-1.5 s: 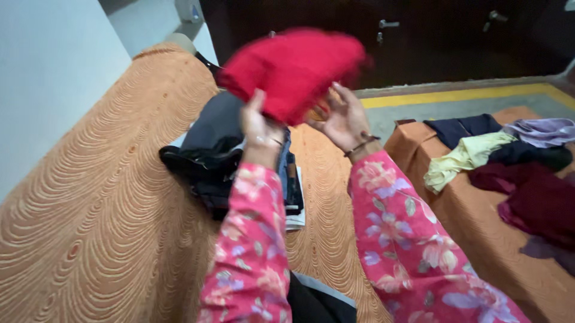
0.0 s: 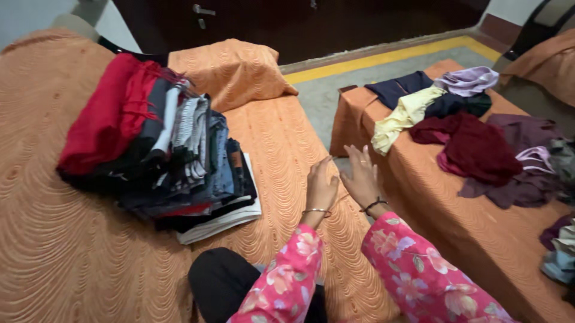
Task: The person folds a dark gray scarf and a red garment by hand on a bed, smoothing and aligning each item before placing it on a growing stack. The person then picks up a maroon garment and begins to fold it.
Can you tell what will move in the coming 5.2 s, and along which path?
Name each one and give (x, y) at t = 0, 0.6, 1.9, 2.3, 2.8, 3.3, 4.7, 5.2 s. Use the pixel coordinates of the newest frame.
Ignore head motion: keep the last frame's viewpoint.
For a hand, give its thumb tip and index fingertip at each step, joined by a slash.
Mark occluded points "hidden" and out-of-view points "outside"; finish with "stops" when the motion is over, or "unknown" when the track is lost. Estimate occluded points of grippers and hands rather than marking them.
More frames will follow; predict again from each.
maroon and pink garment: (473, 148) (473, 148) (473, 148) (471, 140) (407, 165) (358, 184) (305, 225) (308, 233)
left hand: (335, 177)/(329, 157) (381, 181)/(375, 158) (396, 178)/(394, 159) (392, 178)/(389, 163) (377, 156)/(377, 157) (318, 148)/(325, 143) (263, 214)/(264, 206) (259, 209)/(242, 203)
right hand: (341, 174)/(348, 148) (394, 182)/(408, 158) (459, 176)/(473, 165) (453, 163)/(456, 160) (371, 195)/(381, 165) (383, 190)/(377, 173) (315, 217)/(310, 201) (352, 218)/(345, 205)

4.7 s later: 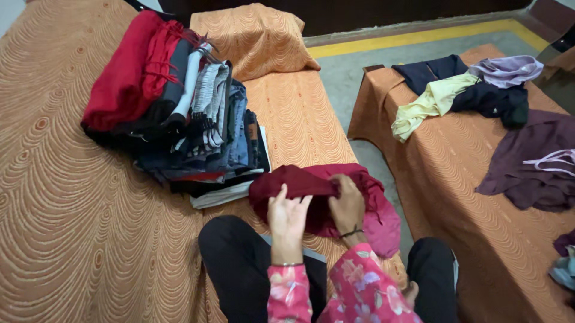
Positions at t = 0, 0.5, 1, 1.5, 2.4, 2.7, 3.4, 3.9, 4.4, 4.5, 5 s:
maroon and pink garment: (322, 202) (325, 209) (339, 204) (329, 207) (347, 205) (350, 200) (347, 192) (346, 200) (349, 193) (348, 191) (350, 204)
left hand: (285, 186)/(286, 179) (282, 182)/(265, 174) (327, 160)/(327, 160) (287, 161)/(291, 160) (340, 174)/(343, 179) (340, 176)/(337, 172) (313, 165)/(315, 154) (343, 161)/(342, 149) (336, 166)/(337, 156) (319, 169)/(323, 153) (332, 169)/(336, 155)
right hand: (336, 195)/(333, 179) (372, 200)/(367, 187) (362, 180)/(360, 170) (369, 192)/(368, 192) (409, 156)/(405, 153) (411, 150)/(407, 148) (388, 162)/(387, 162) (350, 183)/(346, 181) (376, 156)/(375, 152) (397, 149)/(397, 145) (349, 188)/(345, 188)

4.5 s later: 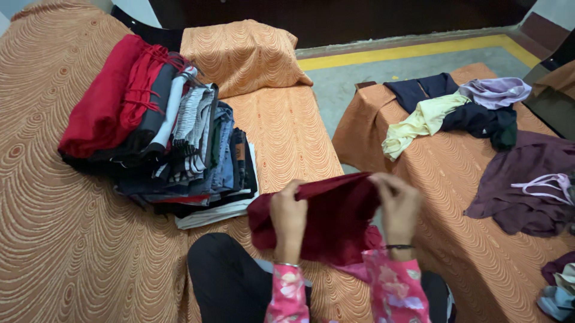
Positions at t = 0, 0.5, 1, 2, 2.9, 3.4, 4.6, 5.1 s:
maroon and pink garment: (327, 221) (328, 234) (336, 230) (347, 220) (356, 224) (364, 224) (351, 221) (336, 224)
left hand: (298, 196)/(302, 180) (311, 197)/(315, 182) (310, 198)/(312, 183) (293, 201)/(288, 187) (357, 169)/(364, 162) (337, 178)/(343, 177) (335, 126)/(343, 133) (227, 112)/(237, 114)
right hand: (377, 179)/(377, 174) (328, 217)/(325, 215) (360, 200)/(354, 199) (401, 174)/(403, 168) (356, 197)/(354, 194) (407, 206)/(401, 211) (354, 204)/(350, 205) (395, 203)/(395, 199)

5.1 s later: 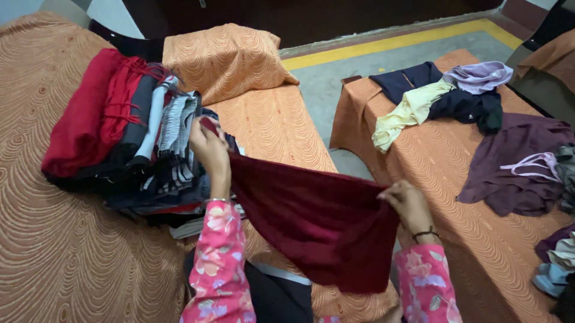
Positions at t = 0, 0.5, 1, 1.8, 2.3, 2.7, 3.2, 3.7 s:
maroon and pink garment: (323, 223) (330, 234) (321, 218) (332, 234) (333, 232) (330, 228) (328, 232) (324, 232)
left hand: (206, 121)/(216, 122) (344, 186)/(347, 175) (274, 150)/(276, 150) (337, 197)/(336, 187) (339, 202)/(342, 185) (320, 180)/(322, 175) (320, 196)/(323, 188) (327, 175)/(326, 175)
right hand: (382, 196)/(381, 193) (364, 180)/(365, 175) (373, 181)/(375, 178) (373, 184)/(365, 184) (383, 179)/(377, 179) (384, 179)/(373, 180) (365, 187)/(364, 183) (350, 206)/(346, 199)

